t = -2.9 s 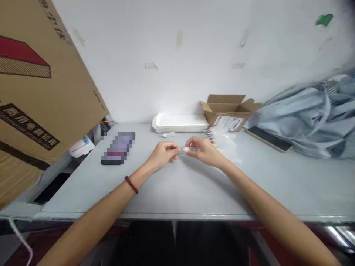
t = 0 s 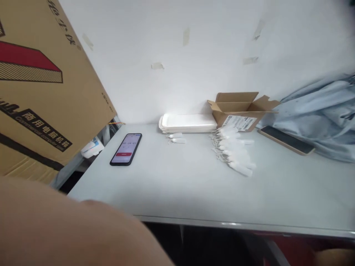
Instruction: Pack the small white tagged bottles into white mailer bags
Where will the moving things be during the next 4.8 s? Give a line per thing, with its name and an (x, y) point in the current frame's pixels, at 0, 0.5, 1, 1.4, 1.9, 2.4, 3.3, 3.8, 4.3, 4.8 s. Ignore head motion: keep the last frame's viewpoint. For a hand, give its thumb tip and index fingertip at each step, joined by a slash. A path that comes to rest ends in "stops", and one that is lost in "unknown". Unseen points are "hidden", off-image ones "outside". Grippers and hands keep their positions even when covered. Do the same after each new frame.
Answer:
small translucent bottle with white cap: hidden hidden hidden (192, 143) (194, 148) (196, 151) (197, 151) (196, 152) (196, 154) (196, 157)

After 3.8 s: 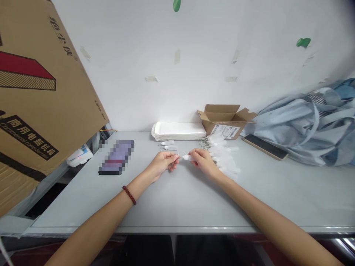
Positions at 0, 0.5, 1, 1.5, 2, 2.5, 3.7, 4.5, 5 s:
small translucent bottle with white cap: (189, 157) (189, 159) (188, 162) (189, 158) (188, 163) (173, 151) (171, 152) hidden hidden
left hand: (181, 156)/(178, 162) (180, 158)/(179, 163) (182, 161)/(181, 166) (181, 155)/(182, 162) (183, 163)/(180, 169) (167, 150)/(166, 153) (164, 150)/(161, 151) (181, 157)/(179, 162) (181, 157)/(181, 161)
right hand: (191, 154)/(193, 161) (190, 155)/(190, 162) (191, 157)/(188, 162) (190, 154)/(190, 159) (189, 158)/(187, 164) (199, 150)/(196, 148) (195, 148)/(196, 147) (193, 147)/(195, 150) (194, 146)/(195, 150)

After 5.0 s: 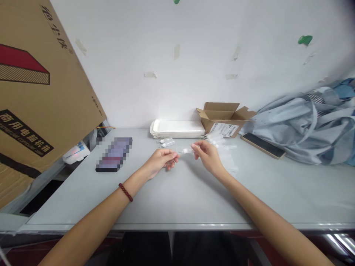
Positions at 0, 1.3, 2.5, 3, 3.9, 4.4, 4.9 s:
small translucent bottle with white cap: (189, 151) (188, 152) (186, 156) (186, 156) (177, 153) (170, 156) (166, 151)
left hand: (180, 154)/(179, 159) (179, 154)/(179, 158) (179, 158)/(179, 163) (180, 158)/(179, 164) (170, 153)/(169, 159) (163, 154)/(161, 158) (157, 151)/(155, 157)
right hand: (192, 144)/(193, 148) (191, 146)/(193, 151) (189, 150)/(190, 155) (188, 150)/(189, 154) (187, 155)/(187, 153) (181, 167)/(177, 160) (173, 176)/(169, 163)

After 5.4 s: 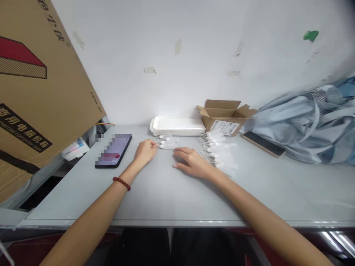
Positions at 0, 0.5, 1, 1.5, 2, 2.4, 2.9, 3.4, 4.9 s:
small translucent bottle with white cap: hidden hidden hidden (205, 154) (188, 170) (190, 166) stops
left hand: (157, 145)/(156, 146) (159, 144)/(158, 145) (168, 148)/(168, 149) (167, 149)/(170, 150) (178, 153)/(176, 157) (179, 159)/(176, 165) (179, 156)/(177, 164) (180, 157)/(177, 164) (181, 159)/(178, 166)
right hand: (175, 166)/(173, 156) (209, 153)/(206, 154) (211, 152)/(210, 155) (199, 139)/(201, 145) (181, 159)/(183, 165) (184, 154)/(187, 162) (182, 155)/(190, 164) stops

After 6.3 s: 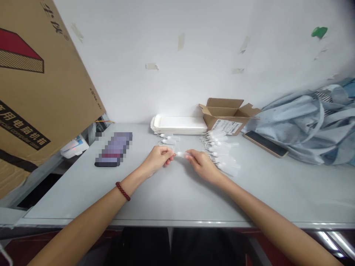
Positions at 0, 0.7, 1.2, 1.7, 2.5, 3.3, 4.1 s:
small translucent bottle with white cap: (183, 154) (183, 155) (185, 151) (184, 152) (168, 151) (168, 147) (168, 147)
small translucent bottle with white cap: hidden hidden hidden hidden hidden (210, 147) (189, 156)
left hand: (176, 152)/(174, 158) (176, 153)/(175, 159) (180, 158)/(179, 157) (177, 152)/(175, 156) (161, 153)/(154, 158) (164, 143)/(158, 150) (179, 154)/(178, 159)
right hand: (186, 155)/(184, 159) (187, 155)/(185, 158) (187, 153)/(185, 154) (187, 153)/(184, 153) (219, 158)/(220, 154) (210, 149)/(209, 149) (192, 154)/(187, 159)

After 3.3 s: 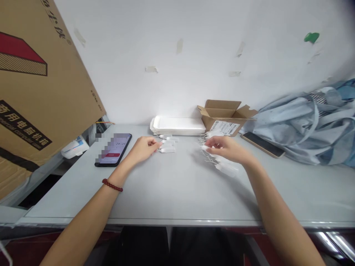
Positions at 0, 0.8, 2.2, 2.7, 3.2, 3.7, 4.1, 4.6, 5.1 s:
small translucent bottle with white cap: (209, 148) (188, 156) (189, 158) (189, 158) (189, 159) (188, 161) (189, 164) (187, 162) (187, 161)
left hand: (163, 144)/(158, 151) (178, 154)/(177, 159) (179, 157)/(177, 162) (179, 158)/(177, 163) (179, 158)/(178, 163) (181, 160)/(180, 165) (182, 164)/(181, 169) (181, 159)/(182, 167) (181, 159)/(180, 165)
right hand: (208, 150)/(207, 149) (191, 154)/(186, 160) (190, 154)/(185, 160) (190, 155)/(186, 159) (190, 155)/(186, 160) (189, 157)/(185, 162) (188, 160)/(184, 164) (188, 157)/(185, 162) (188, 156)/(186, 162)

